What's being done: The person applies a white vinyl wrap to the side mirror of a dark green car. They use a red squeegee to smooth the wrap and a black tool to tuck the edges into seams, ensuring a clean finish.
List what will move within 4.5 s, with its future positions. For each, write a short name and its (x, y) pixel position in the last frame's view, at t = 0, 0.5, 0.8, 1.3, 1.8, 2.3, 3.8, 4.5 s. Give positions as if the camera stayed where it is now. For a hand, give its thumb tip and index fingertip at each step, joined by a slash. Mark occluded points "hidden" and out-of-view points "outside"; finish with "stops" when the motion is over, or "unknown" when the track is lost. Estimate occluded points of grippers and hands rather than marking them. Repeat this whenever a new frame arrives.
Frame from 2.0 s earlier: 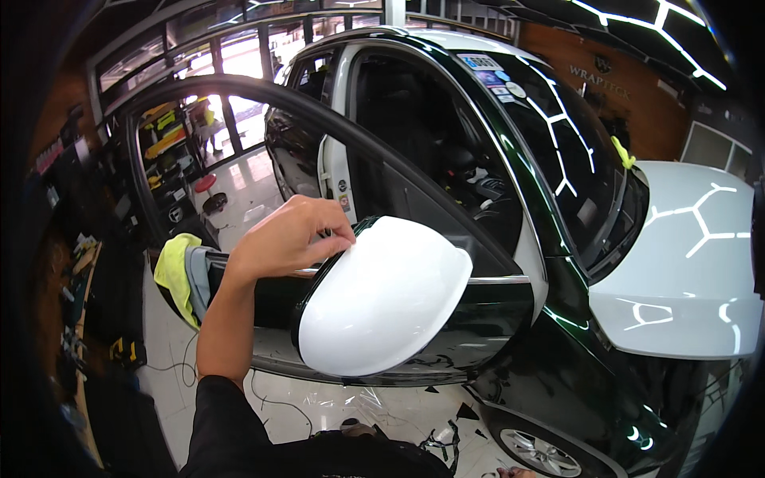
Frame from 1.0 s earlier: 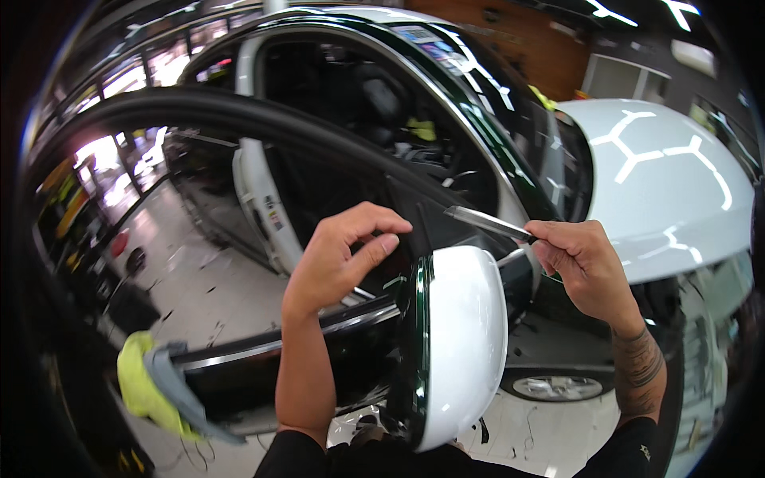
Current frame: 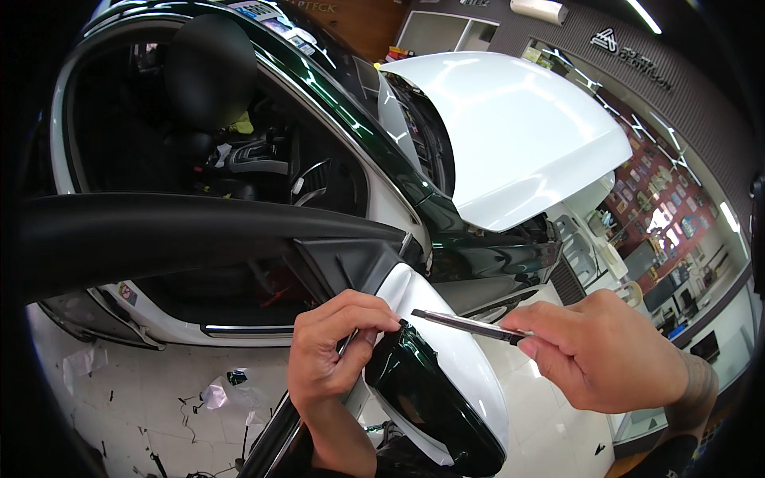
slim metal utility knife: (472, 326) (472, 322) (470, 323) (462, 340) (463, 343) (462, 356) (476, 408) (485, 422)
left hand: (367, 333)/(394, 323) (371, 347)/(402, 332) (375, 348)/(403, 332) (375, 349)/(400, 326) (374, 347)/(400, 325) (374, 346)/(400, 325) (363, 341)/(394, 323) (359, 338)/(392, 323)
right hand: (535, 351)/(517, 331) (537, 350)/(513, 329) (540, 351)/(515, 328) (521, 370)/(500, 346) (515, 370)/(501, 350) (513, 391)/(507, 373) (504, 452)/(496, 413) (515, 465)/(507, 426)

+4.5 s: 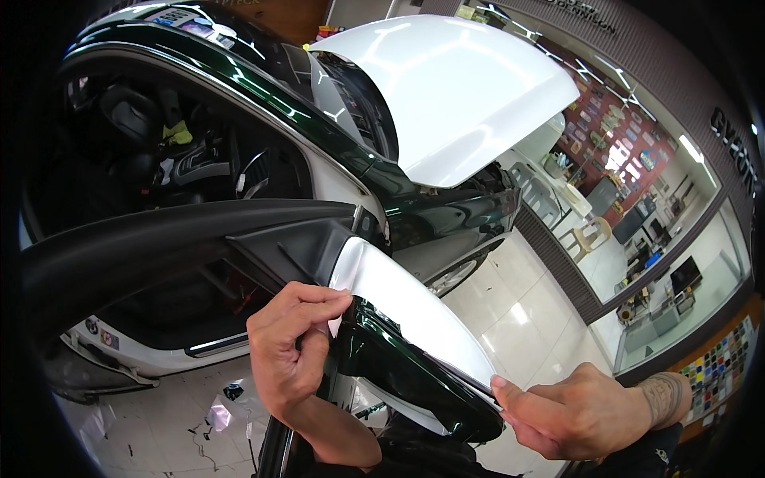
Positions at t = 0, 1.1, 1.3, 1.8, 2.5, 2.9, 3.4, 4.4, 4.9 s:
slim metal utility knife: (471, 384) (483, 399) (505, 383) (529, 302) (416, 241) (398, 264) (455, 192) (557, 257) (556, 286)
left hand: (319, 321)/(345, 298) (417, 319)/(421, 314) (397, 329)/(409, 323) (374, 330)/(378, 316) (352, 266)/(344, 256) (364, 274)/(359, 260) (361, 258)/(355, 250) (335, 326)/(354, 318) (335, 331)/(351, 320)
right hand: (516, 424)/(495, 383) (538, 434)/(522, 401) (552, 411)/(545, 385) (560, 340)/(553, 322) (434, 286)/(414, 299) (420, 318)/(416, 334) (440, 216)/(434, 246) (543, 266)/(550, 274) (544, 295)/(549, 304)

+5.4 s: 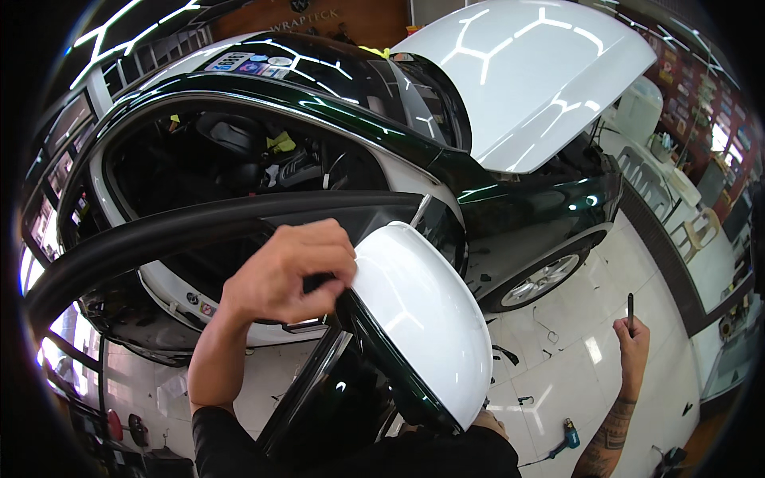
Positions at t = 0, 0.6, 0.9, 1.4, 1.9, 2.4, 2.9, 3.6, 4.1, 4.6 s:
slim metal utility knife: (631, 314) (617, 316) (603, 301) (557, 274) (557, 282) (559, 321) (565, 343) (506, 393) (529, 389) (501, 401)
dark green vinyl offcut: hidden hidden hidden (426, 410) (426, 410) (465, 382) (438, 364) (433, 393) (492, 375) (471, 391)
left hand: (329, 299)/(343, 290) (400, 397)/(418, 391) (452, 445)/(448, 439) (338, 367)/(366, 354) (351, 333)/(372, 324) (441, 398)/(451, 379) (443, 421)/(431, 399) (439, 422)/(432, 423) (483, 428)/(475, 431) (446, 419)/(440, 413)
right hand: (616, 322)/(618, 334) (603, 325)/(602, 334) (594, 311)/(594, 319) (562, 291)/(553, 290) (559, 308)/(550, 304) (554, 353)/(543, 343) (569, 366)/(555, 364) (521, 404)/(512, 400) (534, 402)/(526, 400) (515, 410)/(508, 401)

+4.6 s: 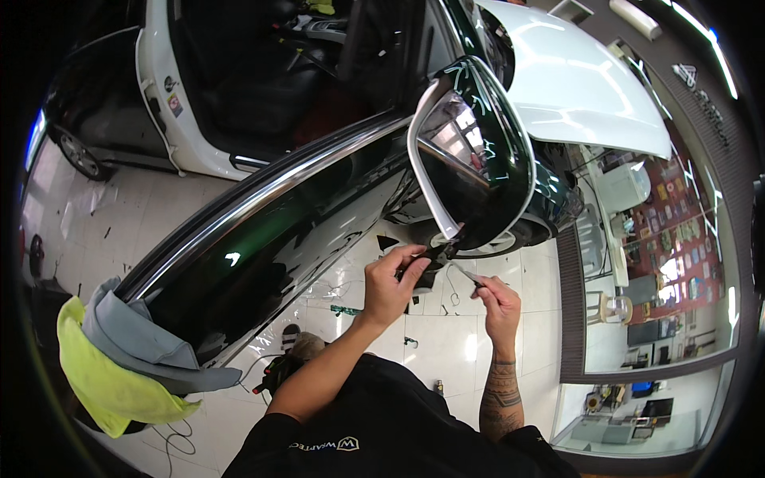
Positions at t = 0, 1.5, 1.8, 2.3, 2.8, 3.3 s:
slim metal utility knife: (469, 275) (454, 297) (468, 301) (453, 322) (473, 329) (441, 354)
dark green vinyl offcut: (426, 268) (319, 294) (295, 291) (490, 291) hidden hidden
left hand: (425, 262)/(420, 255) (322, 299)/(300, 277) (322, 293)/(298, 269) (533, 270)/(537, 264) (534, 250)/(531, 234) (438, 345)/(444, 358)
right hand: (478, 289)/(475, 278) (467, 307)/(470, 315) (473, 315)/(464, 317) (459, 333)/(454, 332) (478, 342)/(474, 336) (484, 363)/(469, 351)

